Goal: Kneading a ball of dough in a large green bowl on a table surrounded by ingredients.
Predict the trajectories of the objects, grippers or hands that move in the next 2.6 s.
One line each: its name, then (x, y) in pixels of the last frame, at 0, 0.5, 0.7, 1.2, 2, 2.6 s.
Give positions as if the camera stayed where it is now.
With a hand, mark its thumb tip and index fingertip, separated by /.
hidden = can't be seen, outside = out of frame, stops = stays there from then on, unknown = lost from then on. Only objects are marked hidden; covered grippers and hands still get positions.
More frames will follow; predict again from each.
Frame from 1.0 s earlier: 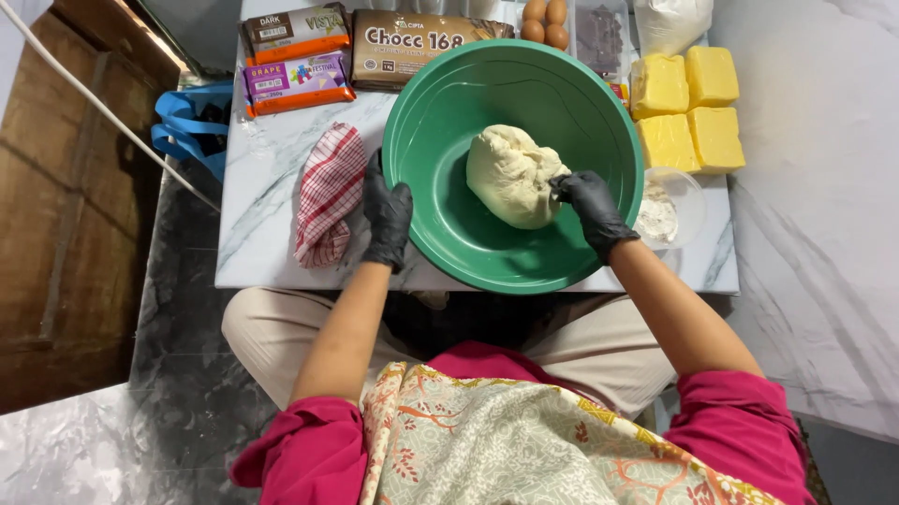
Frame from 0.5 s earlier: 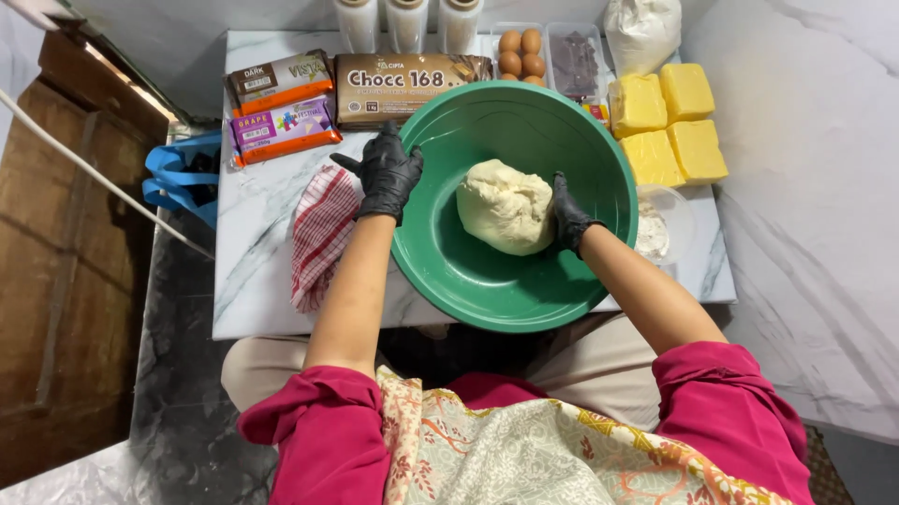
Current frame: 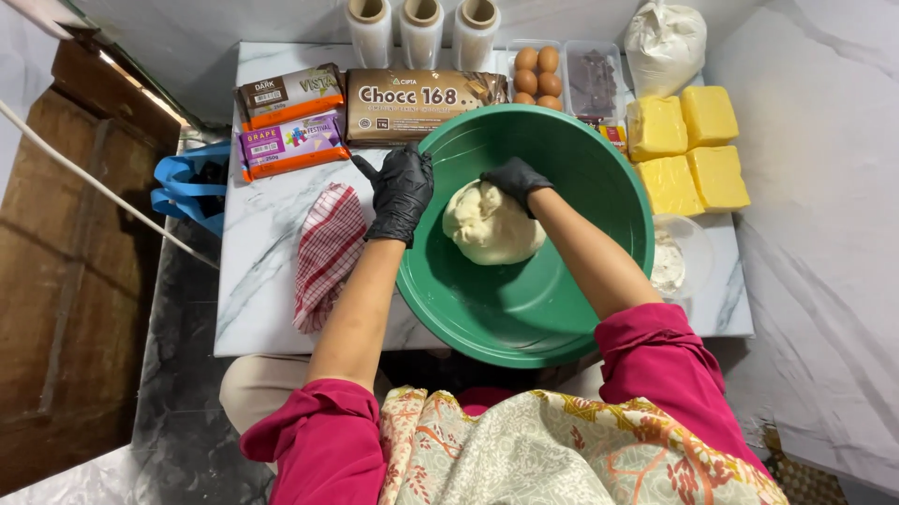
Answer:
ball of pale dough: (493, 222) (484, 262) (489, 266) (490, 265) (491, 297) (491, 297)
left hand: (430, 157)/(419, 150) (423, 151)/(418, 144) (412, 182)/(390, 149) (422, 257)/(388, 233) (451, 258)/(447, 228) (536, 314)/(541, 304)
right hand: (473, 182)/(490, 183) (476, 282)/(473, 262) (529, 230)/(528, 213) (423, 259)/(438, 236) (603, 199)/(538, 172) (543, 190)/(495, 171)

